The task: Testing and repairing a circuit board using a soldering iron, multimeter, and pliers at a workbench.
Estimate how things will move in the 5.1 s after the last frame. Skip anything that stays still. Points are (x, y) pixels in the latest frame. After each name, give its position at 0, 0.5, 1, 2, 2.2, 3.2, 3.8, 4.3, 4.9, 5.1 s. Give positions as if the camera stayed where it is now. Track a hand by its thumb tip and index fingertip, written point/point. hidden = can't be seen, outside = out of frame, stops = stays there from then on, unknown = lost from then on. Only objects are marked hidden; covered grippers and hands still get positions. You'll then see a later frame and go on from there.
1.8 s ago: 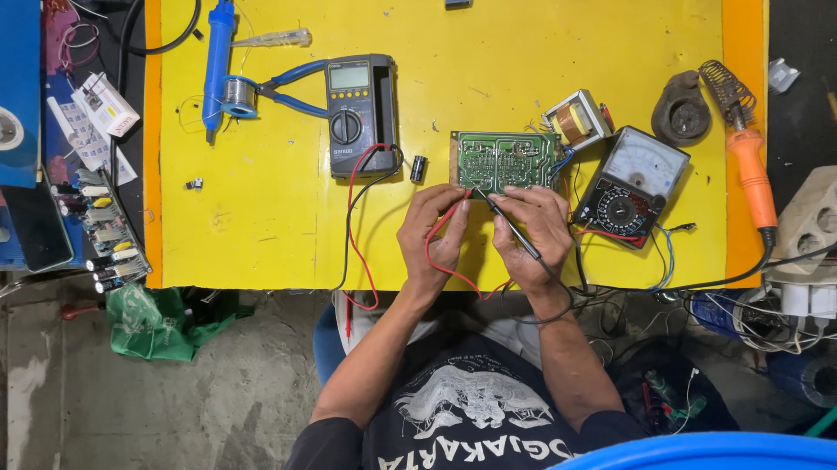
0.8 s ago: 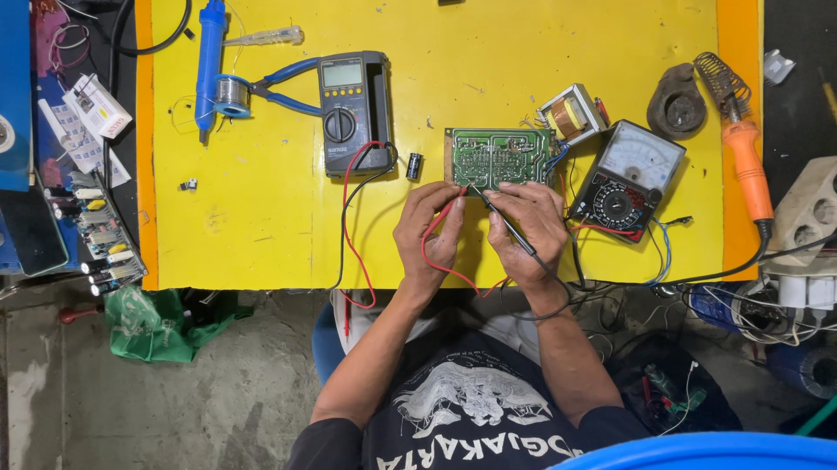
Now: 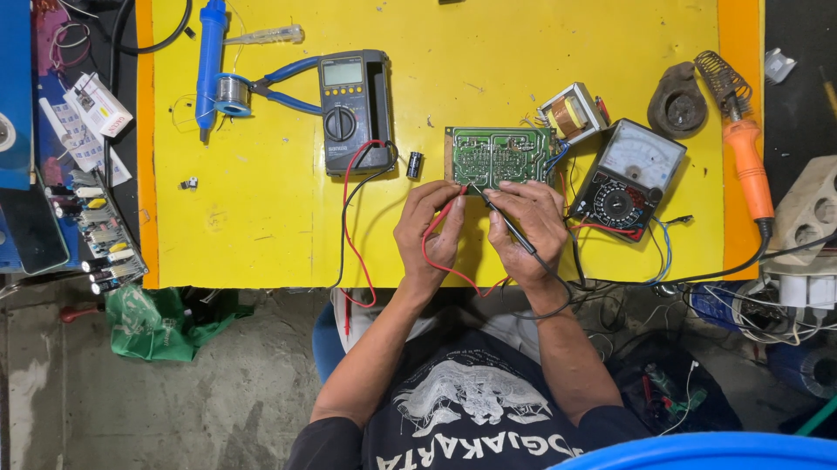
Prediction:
red multimeter probe: (445, 210) (444, 211) (445, 211) (445, 211) (445, 210) (446, 164) stops
black multimeter probe: (509, 223) (508, 223) (509, 224) (508, 224) (508, 223) (505, 181) stops
left hand: (462, 197)/(458, 186) (462, 197)/(458, 186) (461, 196)/(457, 185) (461, 198)/(457, 187) (461, 197)/(458, 186) (464, 151)/(459, 138) stops
right hand: (492, 209)/(489, 195) (491, 209)/(488, 195) (491, 209)/(489, 197) (491, 209)/(489, 197) (491, 210)/(489, 196) (488, 164)/(490, 152) stops

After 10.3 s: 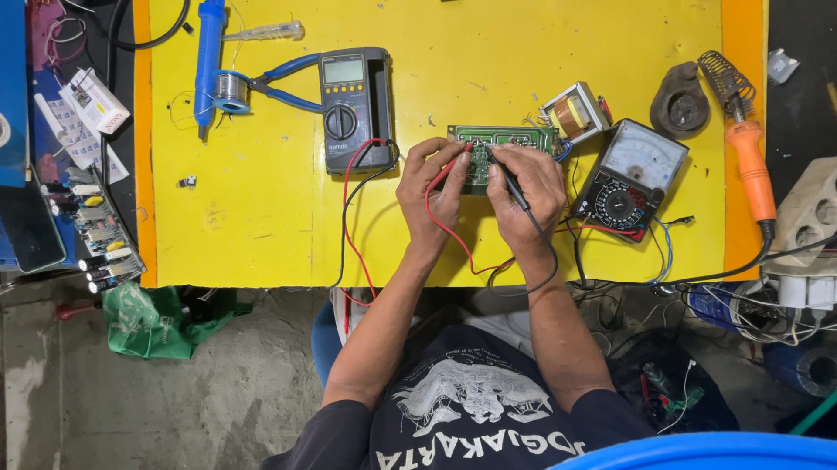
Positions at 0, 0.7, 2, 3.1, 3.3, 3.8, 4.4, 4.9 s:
red multimeter probe: (447, 167) (447, 168) (438, 207) stops
black multimeter probe: (510, 181) (510, 182) (569, 208) (508, 224) stops
left hand: (467, 155)/(462, 142) (467, 155)/(461, 142) (457, 197)/(453, 183) stops
right hand: (496, 164)/(494, 152) (495, 164)/(494, 152) (556, 186)/(560, 173) (487, 207)/(492, 194) stops

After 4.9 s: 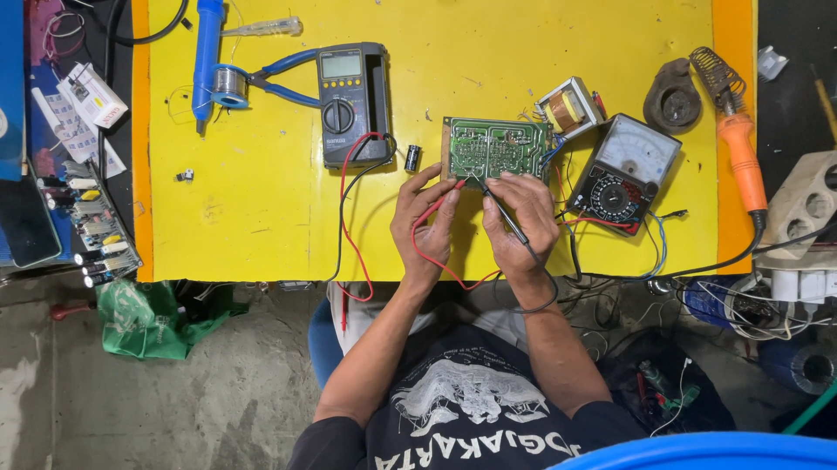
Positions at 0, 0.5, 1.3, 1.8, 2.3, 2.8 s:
red multimeter probe: (438, 202) (438, 201) (435, 202) (435, 202) (437, 204) (435, 267)
black multimeter probe: (505, 214) (506, 213) (504, 213) (504, 213) (507, 215) (458, 287)
left hand: (454, 193)/(450, 179) (453, 192)/(449, 179) (452, 190)/(450, 178) (452, 190)/(449, 177) (454, 195)/(449, 180) (446, 252)/(450, 232)
right hand: (485, 198)/(488, 185) (486, 199)/(488, 186) (486, 199)/(488, 185) (486, 199)/(488, 185) (489, 204)/(490, 187) (469, 273)/(468, 256)

